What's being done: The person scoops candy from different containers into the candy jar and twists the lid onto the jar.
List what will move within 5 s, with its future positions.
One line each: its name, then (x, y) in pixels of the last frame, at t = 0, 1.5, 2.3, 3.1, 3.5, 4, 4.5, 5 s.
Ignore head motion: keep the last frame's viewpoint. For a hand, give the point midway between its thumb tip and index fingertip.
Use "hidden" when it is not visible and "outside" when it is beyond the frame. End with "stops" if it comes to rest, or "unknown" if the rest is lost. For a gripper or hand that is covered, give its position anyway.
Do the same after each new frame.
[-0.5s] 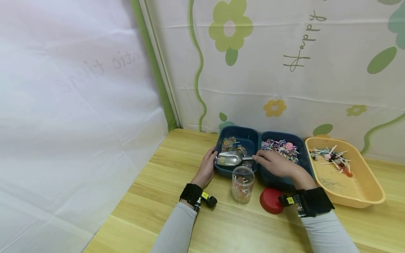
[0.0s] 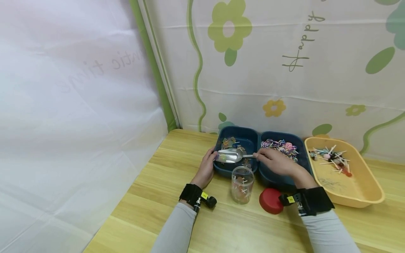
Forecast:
metal scoop: (232, 156) (261, 135) (278, 166) (275, 158) (268, 153) (255, 155) (240, 158) (232, 161)
right hand: (257, 159) (298, 146) (316, 159) (308, 152) (285, 146) (265, 149) (257, 155) (252, 161)

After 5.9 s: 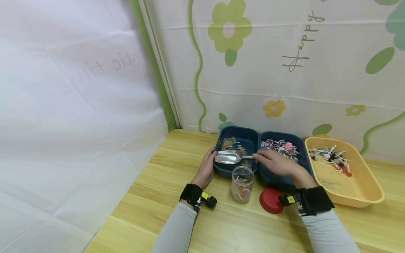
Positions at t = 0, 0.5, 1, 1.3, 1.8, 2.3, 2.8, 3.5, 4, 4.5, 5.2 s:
metal scoop: (232, 157) (239, 147) (268, 142) (274, 161) (278, 166) (259, 153) (242, 152) (231, 160) (230, 161) (232, 155) (241, 146)
right hand: (256, 160) (266, 153) (306, 148) (312, 157) (314, 161) (284, 150) (260, 154) (251, 158) (253, 159) (257, 155) (270, 150)

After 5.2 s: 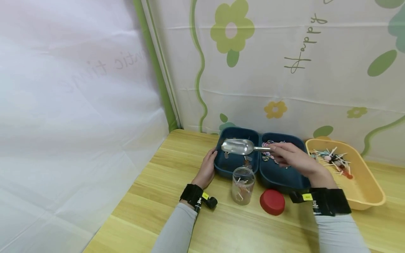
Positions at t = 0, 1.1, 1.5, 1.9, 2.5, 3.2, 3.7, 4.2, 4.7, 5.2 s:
metal scoop: (242, 147) (280, 165) (276, 155) (254, 154) (234, 156) (232, 159) (234, 152) (245, 139) (267, 145) (277, 160)
right hand: (271, 151) (310, 157) (306, 151) (271, 147) (252, 155) (255, 156) (258, 151) (274, 145) (297, 144) (307, 152)

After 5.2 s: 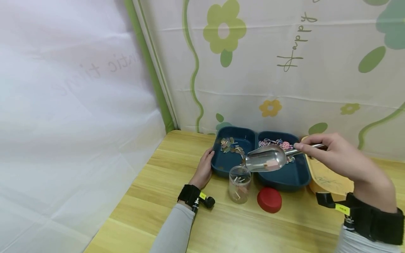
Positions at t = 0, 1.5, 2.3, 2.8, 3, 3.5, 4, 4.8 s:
metal scoop: (271, 158) (229, 164) (229, 158) (233, 151) (239, 145) (260, 139) (278, 162) (275, 160)
right hand: (300, 150) (248, 166) (252, 160) (258, 156) (268, 151) (300, 148) (317, 159) (308, 156)

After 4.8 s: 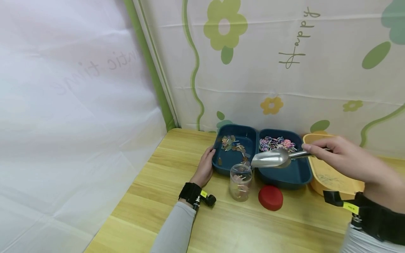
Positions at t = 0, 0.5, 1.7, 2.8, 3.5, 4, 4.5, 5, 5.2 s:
metal scoop: (277, 158) (247, 155) (230, 158) (248, 136) (279, 154) (277, 167) (272, 151) (255, 152) (244, 153)
right hand: (310, 155) (266, 149) (251, 160) (285, 146) (322, 153) (314, 161) (310, 150) (268, 147) (258, 150)

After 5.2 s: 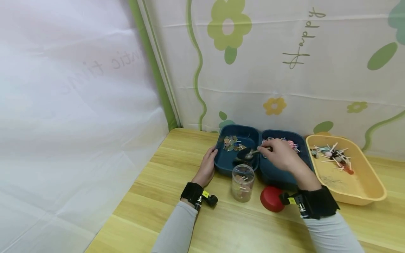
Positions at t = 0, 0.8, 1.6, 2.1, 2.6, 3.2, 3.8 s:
metal scoop: (247, 154) (239, 150) (233, 161) (232, 155) (232, 153) (239, 144) hidden
right hand: (260, 151) (254, 154) (254, 156) (256, 153) (256, 152) (267, 143) unknown

